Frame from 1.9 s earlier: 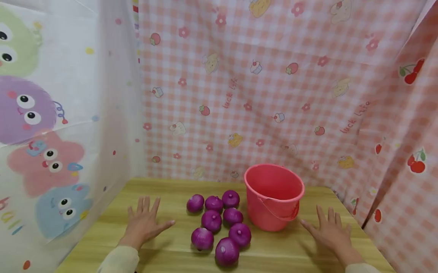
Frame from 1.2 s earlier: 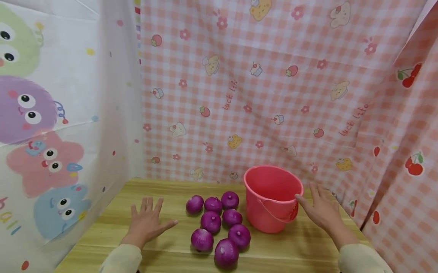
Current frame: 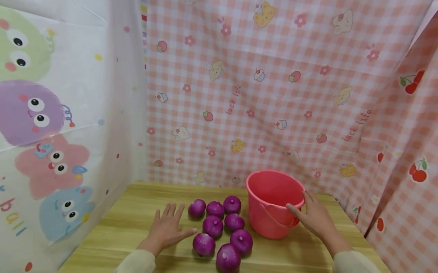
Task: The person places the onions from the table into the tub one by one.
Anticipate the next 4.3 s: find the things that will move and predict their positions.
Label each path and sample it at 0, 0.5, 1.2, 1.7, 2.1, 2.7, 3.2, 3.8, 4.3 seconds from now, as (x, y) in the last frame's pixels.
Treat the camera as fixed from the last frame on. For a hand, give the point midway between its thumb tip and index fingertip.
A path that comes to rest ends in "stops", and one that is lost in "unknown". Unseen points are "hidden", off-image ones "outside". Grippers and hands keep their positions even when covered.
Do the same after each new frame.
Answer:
purple onion: (204, 245) (204, 245) (204, 245) (204, 245) (203, 244) (203, 234) (210, 223) (221, 203) (237, 187)
left hand: (190, 213) (197, 220) (202, 230) (204, 238) (204, 238) (203, 228) (208, 216) (221, 198) (236, 184)

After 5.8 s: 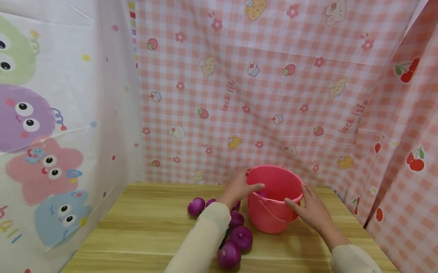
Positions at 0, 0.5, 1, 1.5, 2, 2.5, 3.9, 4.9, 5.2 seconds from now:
purple onion: (213, 225) (213, 225) (213, 225) (213, 225) (213, 225) (213, 225) (211, 224) (212, 212) (212, 208)
left hand: (256, 175) (242, 174) (226, 181) (214, 194) (209, 209) (209, 216) (209, 218) (209, 208) (210, 202)

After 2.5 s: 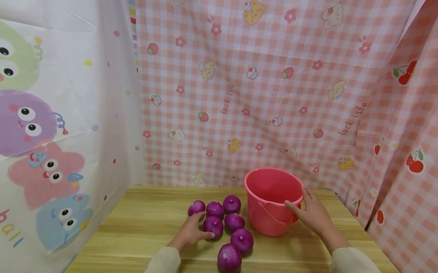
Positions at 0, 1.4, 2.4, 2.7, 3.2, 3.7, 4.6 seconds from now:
purple onion: (213, 227) (211, 226) (212, 214) (212, 210) (217, 199) (225, 192) (244, 183)
left hand: (210, 219) (210, 221) (209, 211) (210, 205) (217, 195) (224, 188) (243, 178)

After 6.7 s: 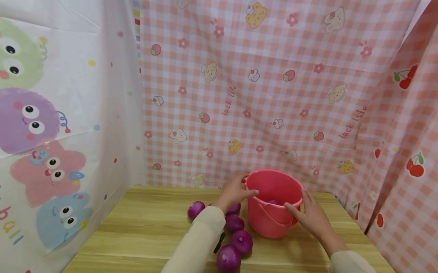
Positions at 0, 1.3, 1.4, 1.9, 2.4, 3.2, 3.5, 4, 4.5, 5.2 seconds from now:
purple onion: (229, 259) (229, 259) (229, 259) (229, 259) (229, 259) (229, 259) (230, 260) (232, 259) (229, 254) (227, 242)
left hand: (252, 181) (228, 205) (226, 208) (222, 231) (223, 247) (228, 253) (229, 254) (230, 254) (227, 249) (225, 236)

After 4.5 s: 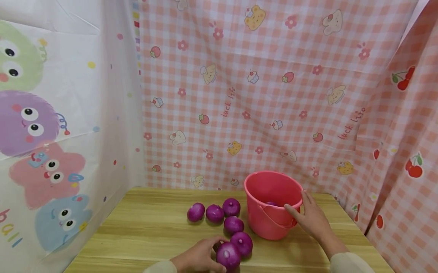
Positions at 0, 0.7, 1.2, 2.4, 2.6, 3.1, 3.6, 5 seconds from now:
purple onion: (229, 256) (227, 243) (227, 231) (240, 183) (248, 177) (261, 182) hidden hidden
left hand: (227, 250) (225, 238) (225, 227) (239, 180) (245, 175) (257, 174) (243, 171) (197, 181)

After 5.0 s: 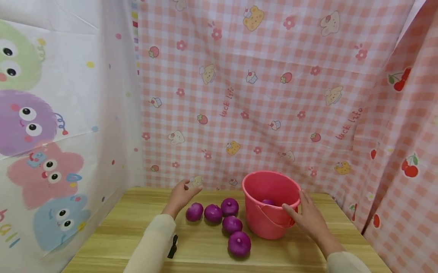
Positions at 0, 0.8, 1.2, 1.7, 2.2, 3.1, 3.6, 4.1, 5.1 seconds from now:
purple onion: (194, 212) (194, 212) (194, 212) (195, 211) (195, 211) (186, 194) (193, 180) (214, 170) (254, 175)
left hand: (196, 181) (188, 199) (191, 205) (195, 210) (193, 211) (187, 193) (194, 178) (214, 167) (253, 173)

